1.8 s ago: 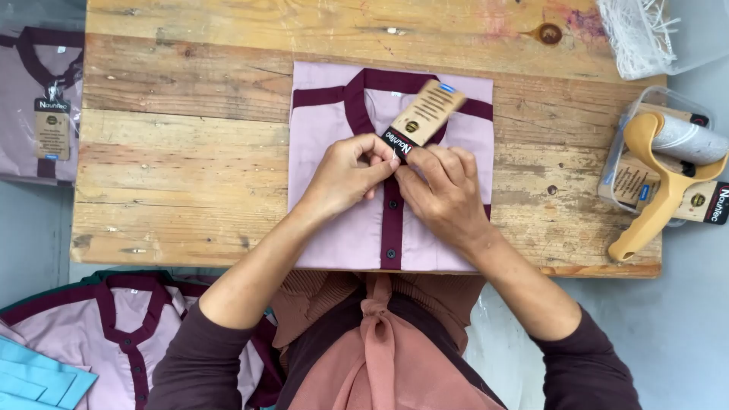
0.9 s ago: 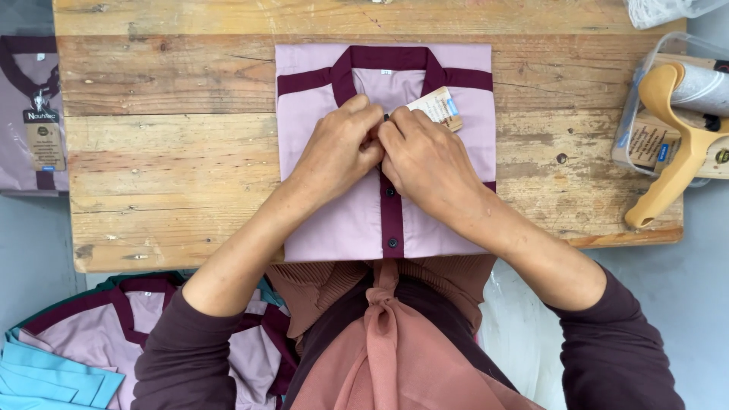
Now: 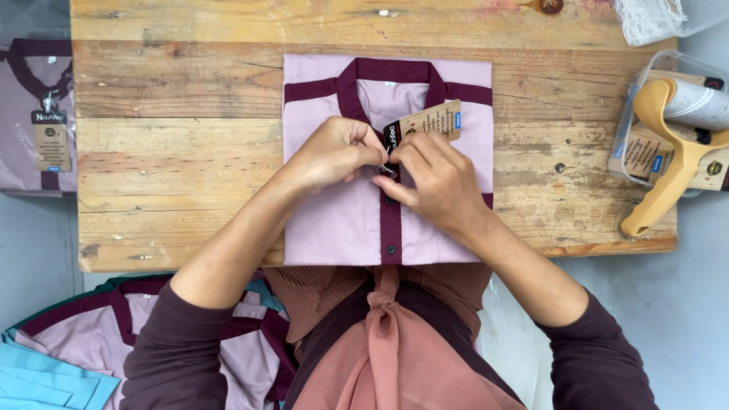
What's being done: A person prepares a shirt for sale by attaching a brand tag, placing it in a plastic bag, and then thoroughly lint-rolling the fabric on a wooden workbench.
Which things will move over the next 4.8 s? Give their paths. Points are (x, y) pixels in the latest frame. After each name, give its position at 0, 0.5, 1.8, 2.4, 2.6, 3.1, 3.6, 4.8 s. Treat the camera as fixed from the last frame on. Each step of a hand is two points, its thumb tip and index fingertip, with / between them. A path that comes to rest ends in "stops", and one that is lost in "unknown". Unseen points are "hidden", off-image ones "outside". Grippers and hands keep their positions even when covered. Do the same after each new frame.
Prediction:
brown cardboard brand tag: (425, 125) (423, 118) (404, 102) (409, 101) (408, 98) (409, 96) (401, 107) (397, 93)
left hand: (384, 158)/(385, 158) (380, 154)/(381, 155) (374, 142)/(373, 137) (375, 131)/(381, 138) (378, 129)/(381, 132) (387, 126)/(390, 129) (379, 145)/(374, 143) (368, 141)/(369, 138)
right hand: (379, 174)/(395, 162) (368, 165)/(396, 159) (381, 144)/(391, 151) (389, 135)/(394, 140) (390, 128)/(390, 135) (396, 122)/(395, 130) (383, 158)/(386, 134) (382, 139)/(385, 143)

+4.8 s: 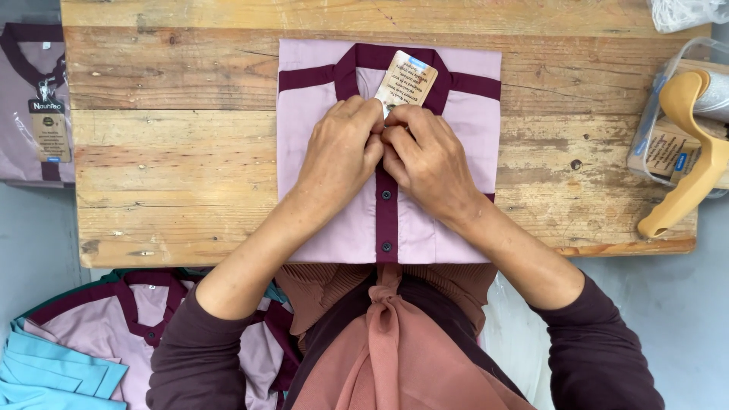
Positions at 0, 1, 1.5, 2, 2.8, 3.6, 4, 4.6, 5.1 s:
brown cardboard brand tag: (404, 87) (409, 96) (413, 92) (416, 88) (416, 89) (412, 85) (410, 92) (410, 98) (452, 158)
left hand: (373, 137)/(374, 134) (396, 117)/(401, 126) (401, 134)/(396, 129) (388, 125)/(381, 123) (391, 128)/(383, 126) (380, 123)/(379, 120) (378, 120)/(375, 122) (341, 101)/(361, 104) (364, 121)/(368, 115)
right hand: (387, 136)/(390, 139) (396, 119)/(401, 121) (394, 138)/(423, 109) (388, 126)/(395, 128) (393, 125)/(400, 131) (389, 128)/(390, 122) (382, 133)/(393, 129) (411, 121)/(406, 52) (440, 153)/(450, 127)

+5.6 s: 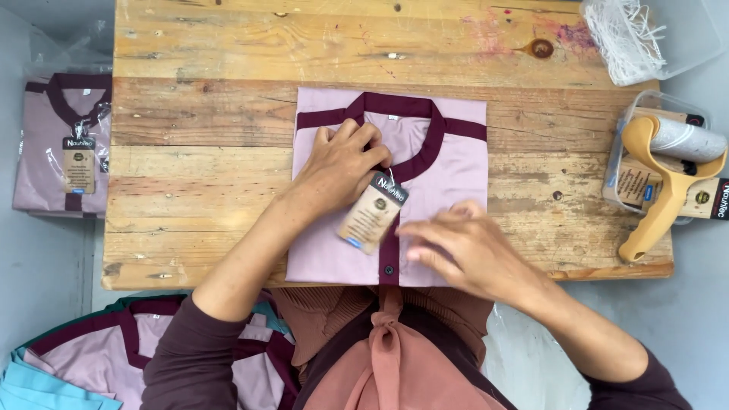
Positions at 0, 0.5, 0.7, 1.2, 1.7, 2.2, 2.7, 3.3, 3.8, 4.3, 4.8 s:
folded lilac shirt with maroon trim: (390, 188) (389, 188) (388, 187) (390, 187) (390, 187) (390, 188) (390, 188) (391, 189) (389, 189) (406, 178) (404, 170)
brown cardboard brand tag: (372, 213) (377, 219) (374, 223) (375, 221) (368, 218) (371, 215) (366, 217) (365, 217) (393, 202) stops
left hand: (374, 173)/(382, 165) (380, 180)/(377, 172) (385, 176)/(380, 170) (390, 176)/(387, 172) (388, 189)/(386, 170) (387, 179)/(386, 176) (392, 174)/(386, 175) (393, 170)/(385, 175) (326, 128)/(324, 94) (392, 224)/(381, 170) (385, 234)/(383, 180)
right hand: (410, 254)/(401, 234) (402, 182)/(399, 176) (400, 181)/(401, 182) (393, 174)/(398, 170) (398, 168)/(402, 169) (398, 164)/(399, 162) (395, 173)/(403, 170) (395, 175)/(406, 174) (456, 138)/(463, 123) (430, 217)/(449, 168) (672, 361)/(665, 348)

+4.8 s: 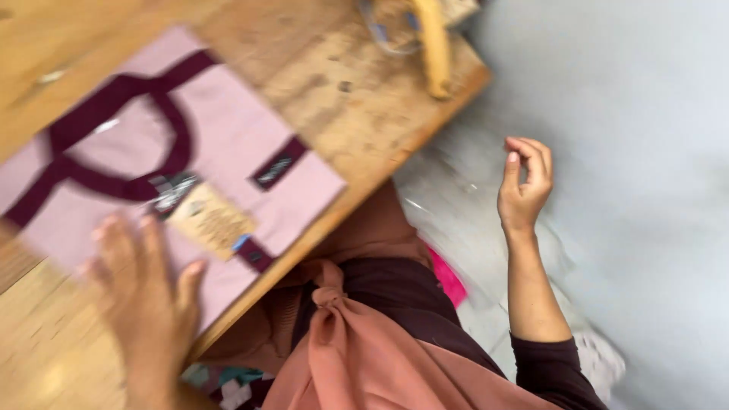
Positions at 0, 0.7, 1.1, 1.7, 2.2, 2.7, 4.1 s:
folded lilac shirt with maroon trim: (171, 182) (173, 187) (173, 187) (173, 187) (173, 187) (173, 187) (279, 174)
clear plastic bag: hidden hidden (468, 220) (479, 70) outside outside outside
left hand: (198, 262)/(147, 215) (190, 269)/(134, 225) (189, 269)/(135, 225) (220, 285)/(186, 207) outside outside (269, 288)/(271, 280)
right hand: (517, 151)/(508, 144) (466, 224)/(492, 199) (514, 214)/(509, 217) (563, 83)/(562, 95) outside outside (368, 201)/(357, 191)

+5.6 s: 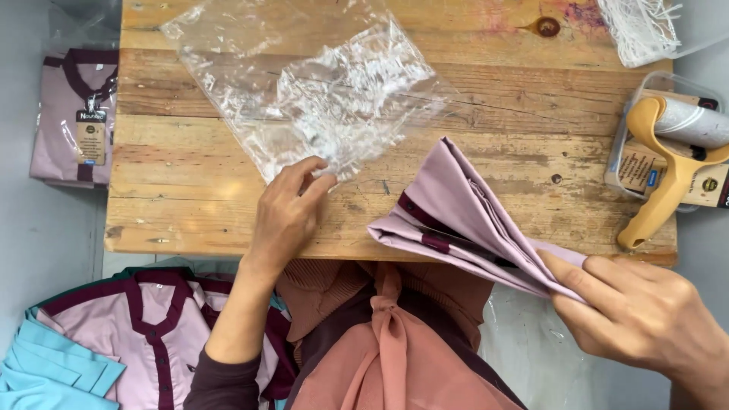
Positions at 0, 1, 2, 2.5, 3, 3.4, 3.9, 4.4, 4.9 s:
folded lilac shirt with maroon trim: (473, 228) (436, 167) (368, 110) (359, 91) (352, 95) (343, 99) (341, 94) (397, 113) (391, 114)
clear plastic bag: (313, 85) (355, 86) (343, 92) (356, 96) (360, 116) (357, 120) (357, 119) (400, 146) (394, 143)
left hand: (318, 183)/(329, 180) (381, 190)/(408, 178) (410, 223)/(436, 205) (407, 226)/(431, 207) (355, 211)/(376, 200) (234, 106)/(214, 71) (237, 77)/(227, 50) (325, 29)/(331, 19) (391, 69)/(376, 18)
right hand: (571, 285)/(575, 304) (474, 207)/(491, 208) (375, 198)/(345, 177) (355, 183)/(325, 173) (357, 213)/(349, 194) (339, 201)/(317, 177) (391, 201)/(401, 165) (447, 329)/(407, 306) (380, 67)/(384, 16)

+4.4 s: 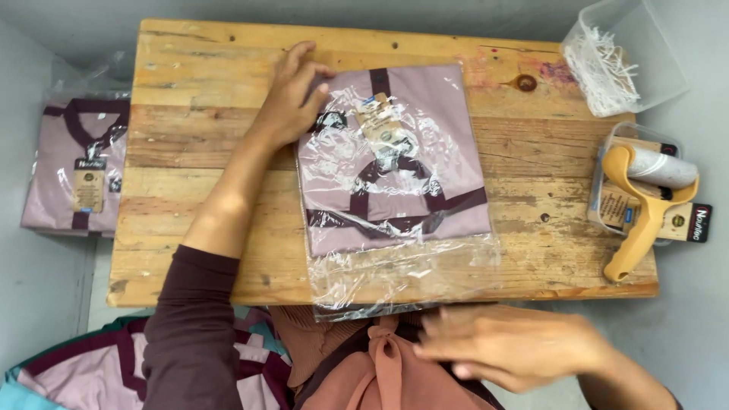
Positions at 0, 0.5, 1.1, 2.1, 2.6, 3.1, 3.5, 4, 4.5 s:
folded lilac shirt with maroon trim: (393, 159) (388, 161) (388, 157) (411, 157) (423, 157) (415, 156) (416, 158) (414, 163) (413, 164)
clear plastic bag: (396, 188) (391, 187) (393, 182) (415, 178) (426, 176) (418, 182) (417, 179) (413, 187) (412, 165)
left hand: (326, 87)/(330, 78) (388, 123)/(372, 77) (390, 125)/(373, 87) (361, 202)/(361, 163) (348, 121)/(303, 73) (413, 108)/(407, 72) (421, 125)/(410, 84) (340, 349)/(356, 275) (324, 227)/(321, 232)
right hand: (458, 373)/(416, 349) (378, 121)/(379, 75) (419, 195)/(422, 134) unknown

